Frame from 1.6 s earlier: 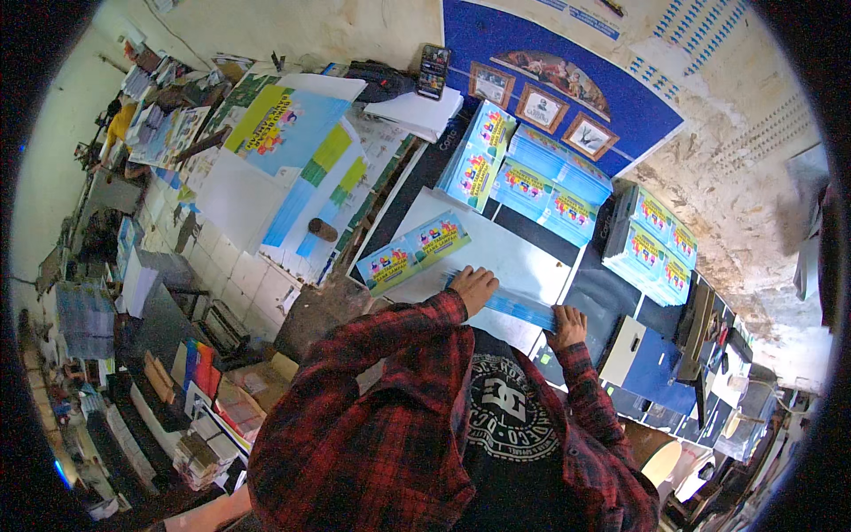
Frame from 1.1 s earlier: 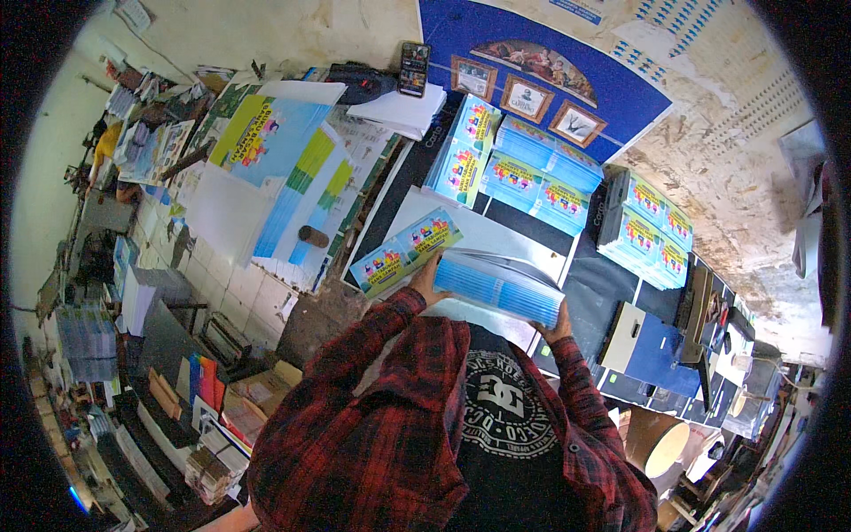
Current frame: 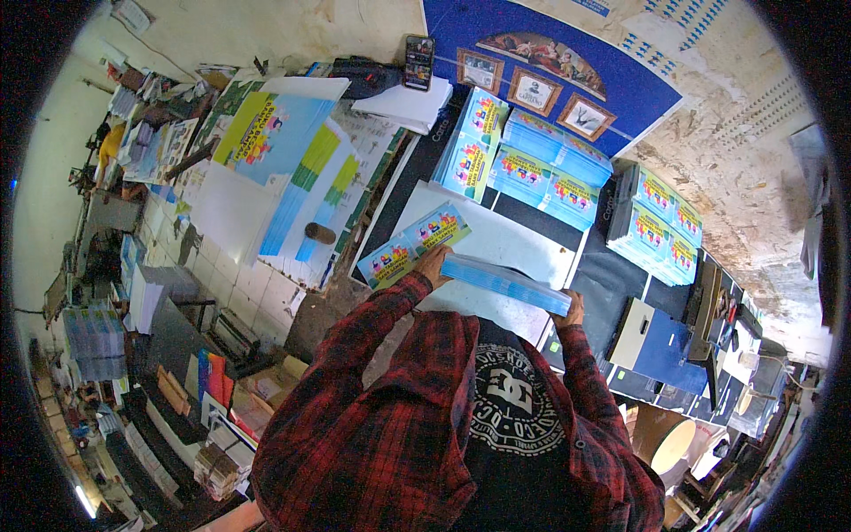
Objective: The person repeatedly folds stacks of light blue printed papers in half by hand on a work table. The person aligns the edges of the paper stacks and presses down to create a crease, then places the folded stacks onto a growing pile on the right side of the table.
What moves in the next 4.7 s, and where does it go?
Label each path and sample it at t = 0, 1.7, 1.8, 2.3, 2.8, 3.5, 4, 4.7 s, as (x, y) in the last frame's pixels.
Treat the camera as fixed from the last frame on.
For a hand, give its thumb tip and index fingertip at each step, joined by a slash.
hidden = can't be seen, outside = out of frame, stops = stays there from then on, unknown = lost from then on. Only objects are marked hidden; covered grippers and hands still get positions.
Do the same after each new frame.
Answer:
stack of light blue printed booklets: (505, 283) (510, 291) (510, 294) (513, 285) (510, 289) (510, 293) (510, 283) (580, 317)
left hand: (453, 278)/(451, 252) (457, 283)/(459, 253) (462, 290)/(460, 253) (463, 284)/(463, 247) (469, 292)/(454, 251) (461, 286)/(453, 249) (449, 270)/(453, 250) (587, 280)/(587, 259)
right hand: (545, 307)/(558, 291) (552, 323)/(571, 298) (544, 321)/(571, 294) (547, 315)/(566, 288) (547, 316)/(567, 292) (542, 316)/(568, 296) (551, 305)/(564, 296) (569, 364)/(568, 365)

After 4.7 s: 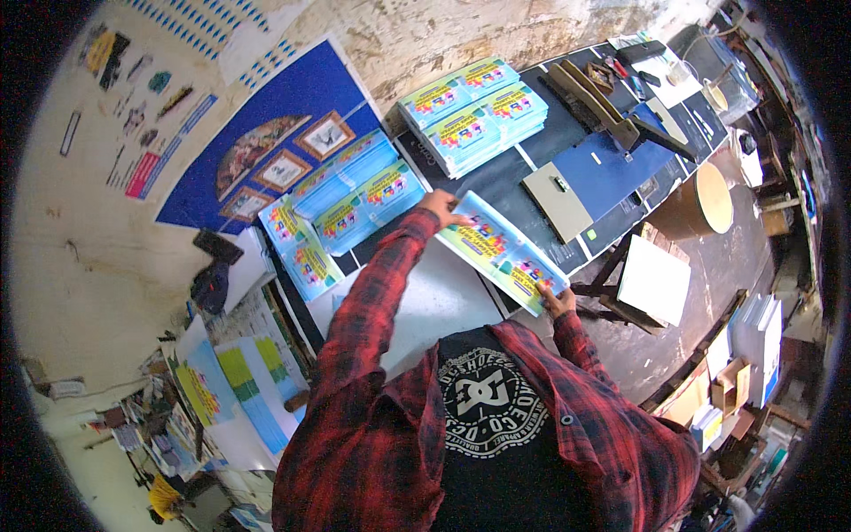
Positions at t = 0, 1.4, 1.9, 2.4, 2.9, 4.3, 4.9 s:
stack of light blue printed booklets: (503, 251) (495, 217) stops
stack of light blue printed booklets: (299, 247) (299, 247) (299, 247) (302, 232) (300, 232) (367, 334) (378, 316)
left hand: (471, 226)/(457, 209) (395, 378)/(378, 373) (333, 329)/(316, 328) (315, 240)/(307, 253) (322, 247)/(306, 260) (379, 342)/(371, 324) (371, 343)/(334, 332)
right hand: (542, 285)/(546, 283) (518, 163)/(508, 181) (405, 240)/(403, 230) (335, 264)/(348, 253) (337, 277)/(350, 267) (416, 310)/(386, 285) (425, 294)/(423, 253)

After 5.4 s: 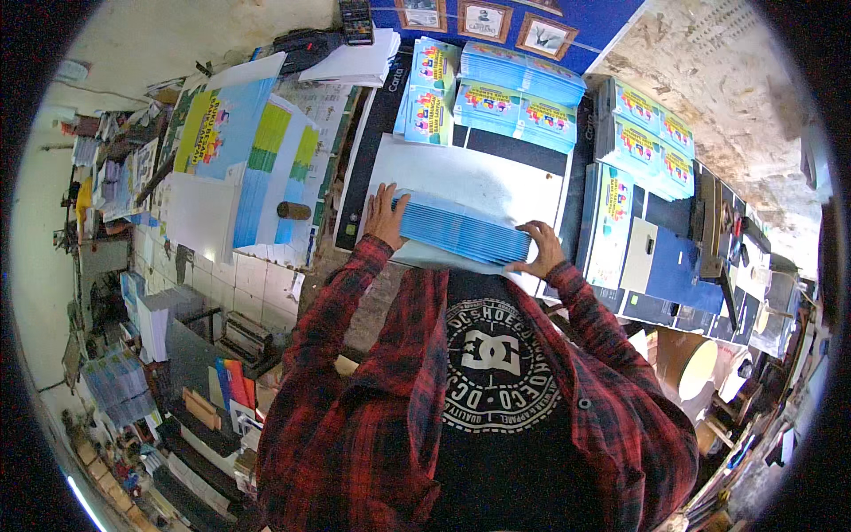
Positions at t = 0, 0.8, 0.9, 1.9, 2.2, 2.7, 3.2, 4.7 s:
stack of light blue printed booklets: (463, 233) (455, 223) (458, 218) (455, 214) (452, 206) (452, 210) (451, 200) (631, 234)
bundle of light blue printed booklets: hidden hidden hidden hidden hidden hidden (457, 243) (432, 227)
left hand: (407, 232)/(408, 188) (438, 239)/(452, 204) (440, 238)/(452, 206) (440, 231)/(449, 208) (440, 233)/(449, 209) (442, 233)/(449, 210) (435, 247)/(441, 220) (417, 240)/(407, 231)
right hand: (507, 261)/(520, 224) (484, 213)/(470, 187) (490, 216)/(473, 204) (481, 225)/(472, 212) (484, 220)/(478, 210) (480, 234)/(477, 210) (475, 211)/(478, 193) (620, 230)/(623, 223)

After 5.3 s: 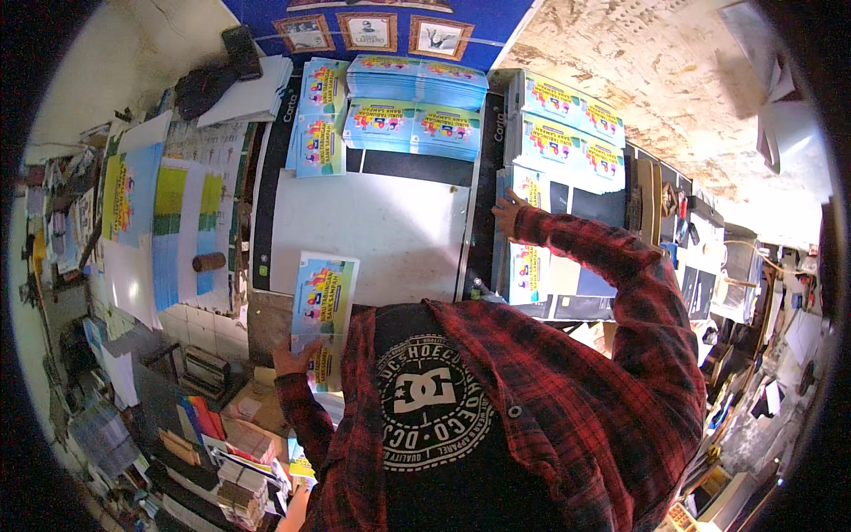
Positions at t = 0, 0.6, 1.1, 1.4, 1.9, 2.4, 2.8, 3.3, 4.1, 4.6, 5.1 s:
bundle of light blue printed booklets: (323, 317) (326, 231) (317, 108) (328, 121) (327, 117) (323, 176) (354, 251) (355, 251) (357, 265) stops
left hand: (319, 341)/(303, 332) (311, 250)/(297, 244) (313, 109)/(308, 116) (322, 123)/(309, 131) (325, 130)/(305, 126) (302, 218)/(294, 204) (330, 273)/(332, 253) (312, 271)/(294, 243) (331, 269)/(340, 243) stops
right hand: (506, 236)/(508, 229) (516, 214)/(505, 195) (500, 216)/(494, 183) (338, 193)/(362, 166) (320, 189)/(343, 163) (354, 228)/(346, 169) (404, 263)/(392, 223) (411, 258)/(427, 214) (383, 256)/(395, 244) (381, 253)/(358, 226) (374, 255)/(372, 238)

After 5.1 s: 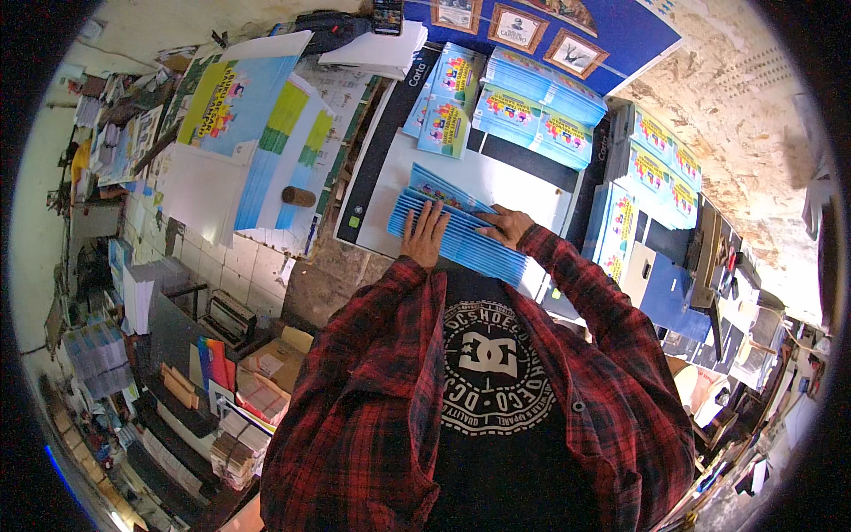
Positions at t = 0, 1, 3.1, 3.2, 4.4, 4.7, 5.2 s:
bundle of light blue printed booklets: (452, 194) (452, 194) (602, 241) (612, 250) (616, 247) stops
left hand: (433, 231)/(447, 211) (428, 234)/(448, 209) (430, 239)/(438, 220) (429, 240)/(438, 220) (444, 231)/(452, 224) (446, 237)/(457, 214) (446, 245)/(453, 216)
right hand: (482, 231)/(478, 216) (482, 233)/(474, 219) (603, 245)/(606, 237) (619, 257)/(618, 250) (615, 234)/(633, 220) (489, 240)/(490, 227) (493, 234)/(488, 226)

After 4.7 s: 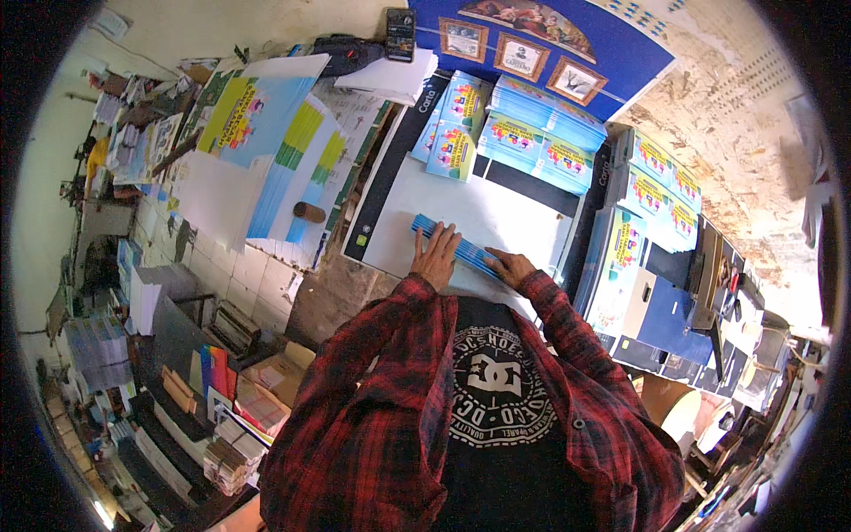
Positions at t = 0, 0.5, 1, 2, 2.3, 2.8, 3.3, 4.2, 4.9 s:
bundle of light blue printed booklets: (468, 253) (471, 258) (471, 260) (467, 261) (467, 259) (465, 258) (465, 258) (454, 241) (463, 246)
left hand: (448, 258)/(460, 236) (448, 265)/(456, 237) (440, 266)/(452, 241) (441, 274)/(450, 243) (439, 274)/(450, 242) (441, 274)/(449, 243) (437, 273)/(449, 242) (427, 179)/(414, 160) (455, 137)/(428, 127)
right hand: (490, 261)/(491, 249) (493, 255)/(489, 248) (492, 259)/(490, 248) (487, 264)/(487, 248) (492, 261)/(484, 242) (488, 268)/(484, 252) (491, 265)/(484, 250) (486, 277)/(485, 266) (491, 277)/(489, 268)

